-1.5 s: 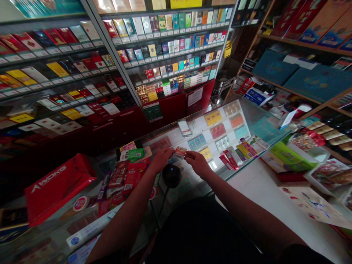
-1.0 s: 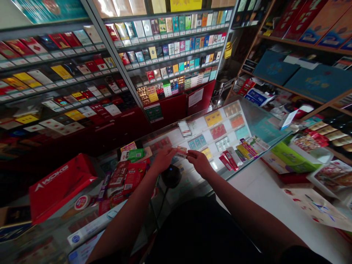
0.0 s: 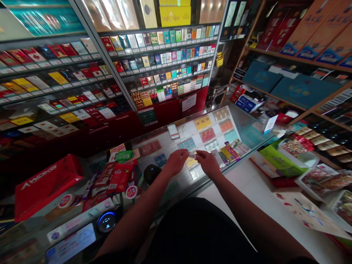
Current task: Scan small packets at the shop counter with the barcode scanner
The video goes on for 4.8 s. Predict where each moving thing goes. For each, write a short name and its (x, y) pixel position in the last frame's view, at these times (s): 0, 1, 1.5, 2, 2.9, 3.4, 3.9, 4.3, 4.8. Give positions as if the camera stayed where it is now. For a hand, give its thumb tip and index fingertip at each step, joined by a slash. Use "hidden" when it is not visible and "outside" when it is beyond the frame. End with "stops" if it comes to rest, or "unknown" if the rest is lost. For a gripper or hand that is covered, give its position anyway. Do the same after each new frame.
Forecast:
small orange-pink stick packet: (193, 154) (232, 149) (238, 156) hidden hidden hidden hidden hidden hidden
bright red pouch: (121, 177) (121, 177) (121, 177) (121, 177) (121, 177) (120, 177) (118, 170) (127, 151) (147, 146)
left hand: (188, 152)/(190, 154) (234, 154)/(236, 156) (240, 164)/(239, 162) (218, 168)/(219, 164) (104, 184)/(107, 175) (108, 181)/(111, 177) (109, 170)/(109, 174) (119, 153)/(121, 157) (139, 147)/(138, 147)
right hand: (197, 156)/(196, 152) (238, 151)/(235, 147) (241, 151)/(239, 149) (217, 149)/(215, 147) (124, 166)/(125, 167) (117, 174)/(120, 174) unknown

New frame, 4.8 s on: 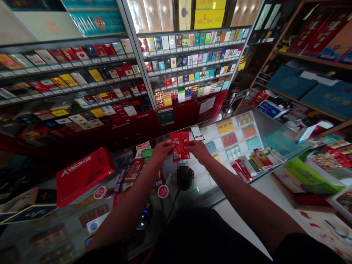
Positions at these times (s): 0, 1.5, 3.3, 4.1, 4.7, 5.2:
bright red pouch: (180, 145) (197, 149) (206, 152) (229, 148) stops
left hand: (177, 145)/(173, 146) (193, 147)/(191, 146) (200, 150)/(198, 151) (229, 140)/(225, 145) (239, 140)/(236, 145) (220, 149)/(216, 151)
right hand: (184, 148)/(184, 145) (201, 149)/(203, 149) (211, 153)/(212, 153) unknown

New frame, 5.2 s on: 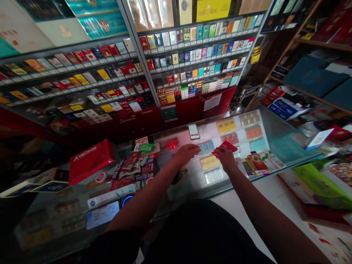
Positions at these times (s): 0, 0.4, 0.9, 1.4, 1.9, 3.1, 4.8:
green-blue stick packet: hidden hidden hidden (160, 156) (164, 152) (171, 150) (177, 158)
left hand: (201, 150)/(200, 151) (154, 161)/(154, 160) (161, 173)/(161, 168) (159, 161)/(160, 159) (158, 149)/(158, 149) (167, 147)/(165, 148) (171, 151)/(172, 156)
right hand: (213, 151)/(214, 150) (198, 156)/(199, 156) (187, 158)/(189, 157) (184, 155)/(185, 154) (172, 152)/(172, 152) (178, 154)/(178, 150) (184, 162)/(183, 158)

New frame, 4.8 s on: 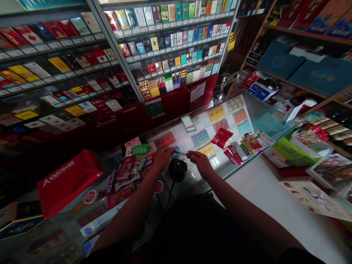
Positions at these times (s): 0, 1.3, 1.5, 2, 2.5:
green-blue stick packet: (180, 154) (210, 152) (225, 150) (249, 151) (248, 150)
left hand: (173, 148)/(174, 153) (209, 150)/(206, 148) (227, 152)/(226, 150) (247, 143)/(246, 148) unknown
right hand: (190, 156)/(187, 152) (216, 155)/(215, 152) (233, 155)/(231, 153) (255, 152)/(253, 151) (252, 152)/(250, 151)

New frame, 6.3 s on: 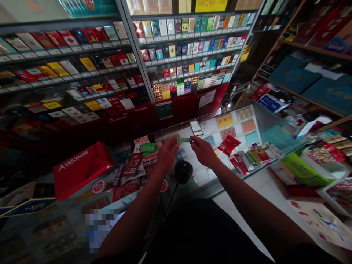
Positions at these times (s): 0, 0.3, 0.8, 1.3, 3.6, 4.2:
green stick packet: (184, 140) (193, 144) (196, 149) (195, 154) (252, 155) (249, 155)
left hand: (179, 144)/(179, 139) (184, 144)/(185, 141) (186, 146)/(188, 146) (184, 149)/(188, 150) (247, 159)/(245, 161) (249, 161)/(243, 158)
right hand: (193, 144)/(189, 137) (200, 148)/(198, 141) (203, 155)/(201, 147) (201, 159)/(200, 152) (246, 161)/(246, 159) (249, 160)/(249, 157)

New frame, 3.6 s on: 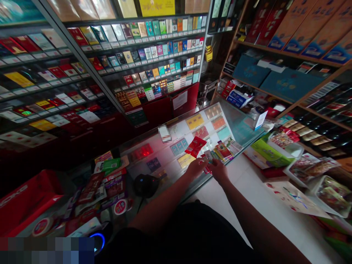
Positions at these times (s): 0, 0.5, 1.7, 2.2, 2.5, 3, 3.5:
green stick packet: (208, 158) (208, 158) (199, 168) stops
dark red pouch: (91, 188) (91, 188) (91, 188) (92, 188) (90, 189) (92, 178) (115, 162)
left hand: (206, 161)/(207, 163) (207, 164)/(204, 161) (88, 185)/(88, 188) (95, 186)/(86, 189) (90, 186)/(87, 190) (88, 177)/(93, 173) (107, 164)/(113, 159)
right hand: (209, 163)/(210, 160) (210, 161)/(212, 158) (140, 163)/(139, 159) (121, 173)/(121, 171) (119, 176)/(118, 174) (111, 177)/(112, 174) (124, 163)/(127, 159)

